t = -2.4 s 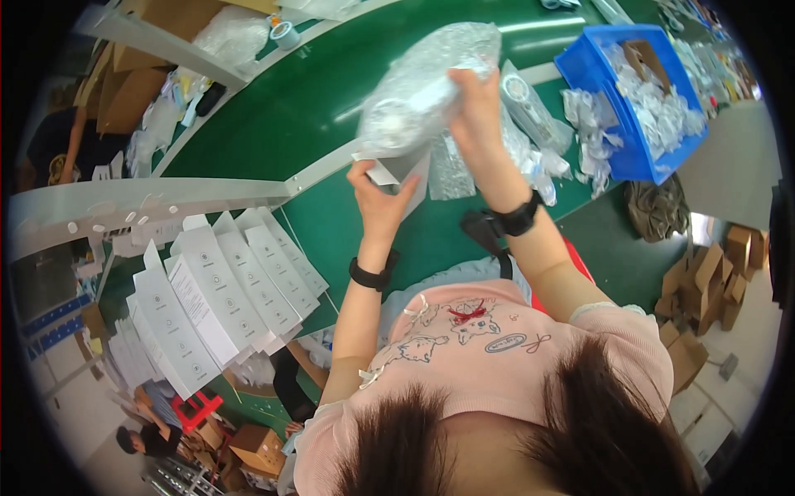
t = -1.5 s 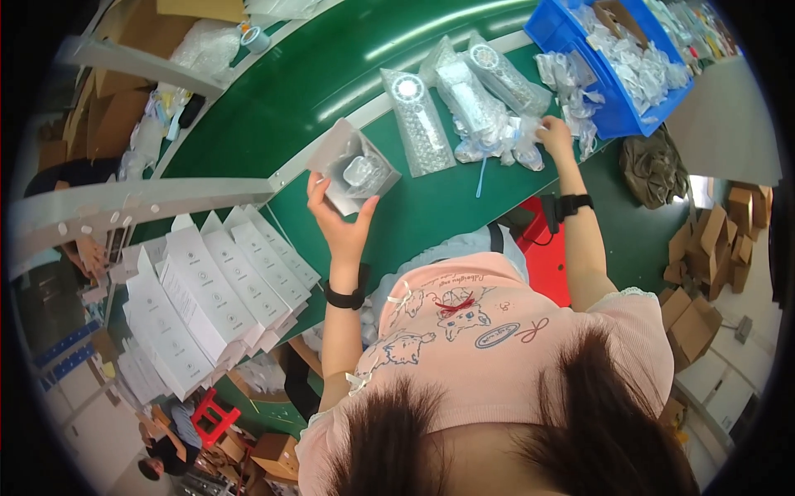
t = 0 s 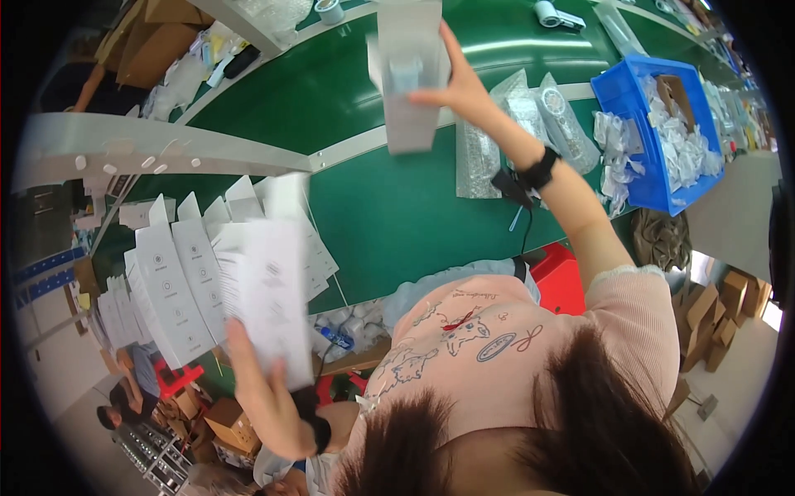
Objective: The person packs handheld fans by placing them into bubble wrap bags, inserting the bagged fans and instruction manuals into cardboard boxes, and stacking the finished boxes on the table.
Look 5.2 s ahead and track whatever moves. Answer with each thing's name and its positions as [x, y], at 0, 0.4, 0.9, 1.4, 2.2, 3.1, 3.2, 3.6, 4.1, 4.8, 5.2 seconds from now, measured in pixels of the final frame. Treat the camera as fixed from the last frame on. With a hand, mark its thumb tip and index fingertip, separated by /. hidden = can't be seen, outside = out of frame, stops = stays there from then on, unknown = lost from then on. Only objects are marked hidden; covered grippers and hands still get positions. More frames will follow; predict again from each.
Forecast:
white cardboard box: [410, 81] [395, 22] [227, 90] stops
white cardboard box: [267, 298] [407, 191] [405, 198] [442, 191] [442, 167] [430, 159] [435, 153] [423, 159] [448, 156] [357, 33] [328, 45]
white cardboard box: hidden hidden hidden hidden hidden hidden hidden [227, 291] [227, 291] [401, 175] [417, 195]
bubble-wrapped handheld fan: [410, 72] [397, 11] hidden hidden hidden hidden hidden hidden hidden hidden hidden
bubble-wrapped handheld fan: [476, 155] [476, 155] [484, 140] [480, 107] [464, 135] [433, 159] [436, 155] [440, 157] [446, 160] [359, 45] [336, 62]
bubble-wrapped handheld fan: hidden hidden hidden hidden hidden [574, 35] [574, 35] [574, 35] [574, 35] [574, 35] [529, 27]
small plastic accessory packet: hidden hidden hidden hidden hidden [528, 158] [472, 166] [425, 182] hidden hidden hidden
left hand: [276, 353]/[242, 316] [415, 239]/[400, 203] [410, 186]/[391, 149] [445, 189]/[410, 158] [466, 178]/[441, 162] [419, 168]/[409, 163] [422, 164]/[411, 159] [420, 170]/[409, 167] [290, 249]/[242, 237] [414, 241]/[392, 196] [420, 211]/[401, 179]
right hand: [408, 102]/[432, 22] [416, 21]/outside [493, 153]/[475, 159] [482, 91]/[515, 61] [457, 162]/[459, 132] [556, 170]/[553, 157] [505, 175]/[496, 166] [448, 202]/[445, 194] [464, 180]/[462, 116] [370, 63]/[382, 2] [514, 28]/[520, 0]

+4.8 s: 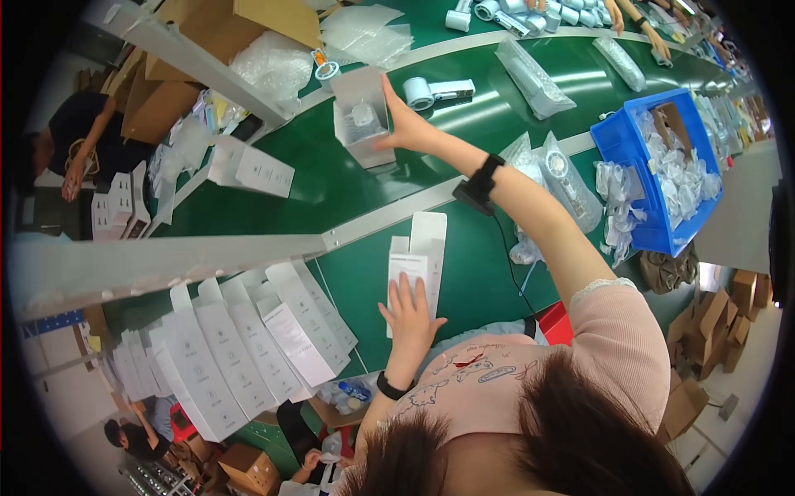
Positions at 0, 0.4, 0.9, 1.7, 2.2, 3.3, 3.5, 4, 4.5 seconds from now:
white cardboard box: [363, 120] [241, 213] stops
white cardboard box: [416, 267] [431, 279] [486, 222] [474, 280] [502, 278] [491, 298] [488, 314] [428, 168] [369, 94]
white cardboard box: hidden hidden hidden hidden hidden hidden [271, 369] [341, 345] [459, 239]
bubble-wrapped handheld fan: [363, 120] [340, 136] hidden hidden hidden hidden hidden hidden hidden
bubble-wrapped handheld fan: [534, 77] [528, 87] [571, 115] [475, 249] [481, 258] [480, 246] [481, 252] [436, 148] [387, 90]
small plastic accessory packet: hidden hidden hidden hidden [610, 166] [463, 269] hidden hidden hidden
left hand: [429, 315]/[406, 277] [433, 286]/[412, 254] [466, 241]/[447, 199] [471, 251]/[436, 237] [473, 287]/[446, 265] [456, 255]/[448, 251] [412, 277]/[389, 257] [364, 367]/[316, 332] [466, 267]/[439, 234]
right hand: [376, 142]/[383, 75] [511, 83]/[515, 52] [557, 102]/[560, 68] [450, 261]/[455, 231] [596, 166]/[595, 155] [482, 296]/[480, 288] [487, 293]/[476, 275] [438, 187]/[443, 118] [418, 108]/[415, 57]

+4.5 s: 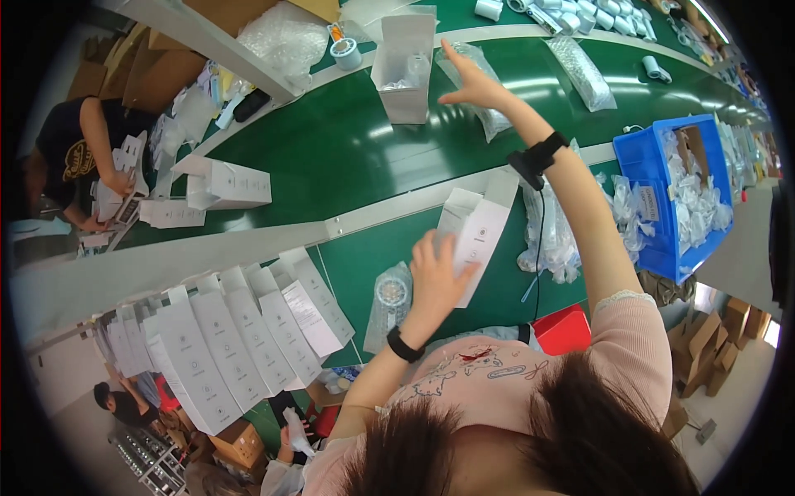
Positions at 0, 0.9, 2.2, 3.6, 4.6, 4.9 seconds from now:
white cardboard box: [472, 242] [496, 264] [568, 291] [492, 306] [338, 133] [322, 135]
white cardboard box: [311, 312] [311, 312] [311, 312] [311, 312] [331, 308] [378, 312]
bubble-wrapped handheld fan: [478, 87] [581, 224] [581, 227] [486, 285] [341, 133] [318, 135]
left hand: [473, 267]/[450, 230] [495, 259]/[485, 212] [529, 247]/[507, 234] [454, 261]/[435, 244] [354, 316]/[320, 299] [398, 326]/[357, 305]
right hand: [442, 94]/[444, 40] [598, 212]/[600, 163] [547, 224]/[565, 194] [491, 276]/[480, 263] [390, 135]/[375, 87] [423, 83]/[389, 63]

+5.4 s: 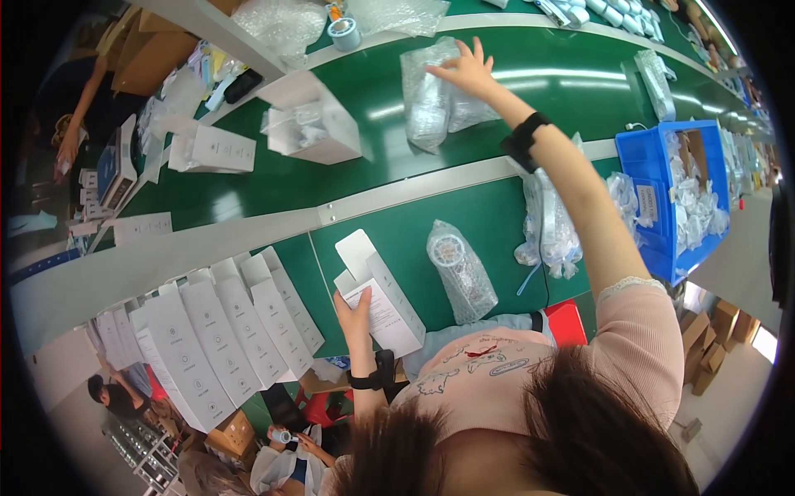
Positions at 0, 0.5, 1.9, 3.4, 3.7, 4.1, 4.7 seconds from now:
white cardboard box: [379, 298] [393, 287] [407, 251] [460, 248] [464, 281] [451, 278] [454, 270]
bubble-wrapped handheld fan: [460, 270] [460, 270] [460, 264] [442, 262] [453, 305] [449, 302] [451, 281]
pair of bubble-wrapped fans: [445, 97] [428, 98] [615, 217] stops
small plastic accessory packet: hidden hidden hidden hidden [527, 263] [502, 280] [456, 310]
left hand: [369, 288]/[345, 281] [378, 280]/[353, 266] [419, 255]/[375, 242] [469, 273]/[422, 244] [459, 295]/[433, 285] [449, 299]/[439, 287] [439, 270]/[430, 261]
right hand: [431, 85]/[436, 49] [392, 88]/[419, 54] [466, 272]/[477, 232] [521, 250]/[517, 241] [534, 262]/[531, 254] [484, 263]/[472, 259] [476, 314]/[475, 313]

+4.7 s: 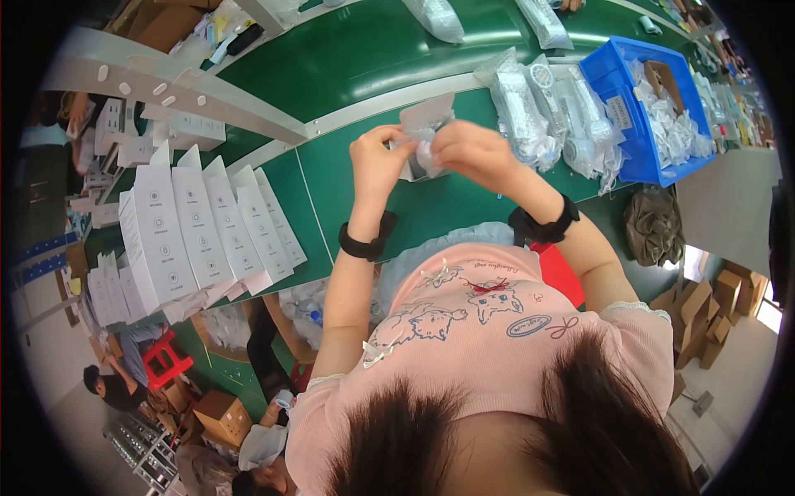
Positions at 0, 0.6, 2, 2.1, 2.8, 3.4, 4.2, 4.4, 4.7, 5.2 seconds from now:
white cardboard box: [426, 139] [423, 138] outside outside outside [361, 14] stops
white cardboard box: hidden hidden [416, 159] [411, 167] [389, 160] [410, 108] [407, 128] stops
bubble-wrapped handheld fan: [422, 143] hidden outside outside hidden hidden hidden hidden hidden hidden
bubble-wrapped handheld fan: [435, 15] [435, 15] [435, 15] [435, 15] [386, 2] [421, 109] [414, 135] stops
small plastic accessory packet: hidden hidden hidden hidden hidden hidden [542, 157] [528, 125] [411, 144] [417, 152]
small plastic accessory packet: hidden hidden hidden hidden hidden hidden hidden [487, 123] [467, 103] [467, 103]
left hand: [413, 144]/[404, 138] [408, 143]/[398, 138] [414, 224]/[387, 180] [410, 202]/[377, 162] [396, 171]/[365, 138] [432, 144]/[386, 131] [402, 145]/[391, 144] [394, 135]/[384, 136] [392, 130]/[383, 135] [233, 235]/[199, 232]
right hand: [448, 161]/[445, 153] [445, 164]/[435, 155] outside outside [374, 23]/outside [482, 120]/[486, 101] [547, 146]/[553, 140] [528, 125]/[538, 119] [433, 149]/[431, 132] [424, 161]/[423, 85]

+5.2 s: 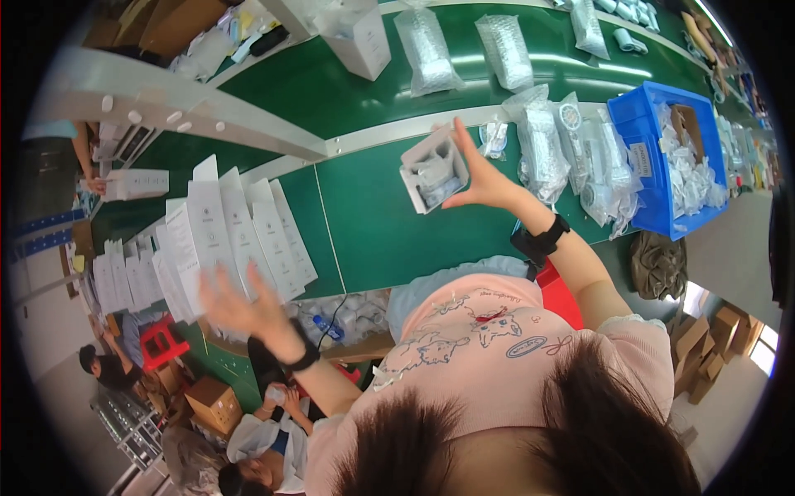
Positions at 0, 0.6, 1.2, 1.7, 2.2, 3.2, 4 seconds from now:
white cardboard box: [435, 171] outside [411, 4] stops
white cardboard box: [211, 229] [401, 192] [420, 184] [443, 180] [443, 163] [437, 161] [423, 5]
bubble-wrapped handheld fan: [506, 52] [506, 52] [474, 60] [475, 94] [490, 111] [441, 157] outside
bubble-wrapped handheld fan: hidden hidden hidden hidden [349, 248] [349, 248] [422, 218]
small plastic accessory packet: [493, 138] [493, 138] [493, 138] hidden hidden [433, 184] hidden
left hand: [247, 258]/[213, 255] [396, 264]/[366, 212] [425, 180]/[403, 148] [455, 176]/[413, 148] [474, 172]/[432, 156] [420, 171]/[414, 168] [421, 208]/[393, 189]
right hand: [445, 202]/[453, 121] outside [467, 57]/[480, 25] [492, 82]/[514, 61] [494, 109]/[526, 77] [448, 202]/[445, 185] [419, 32]/outside

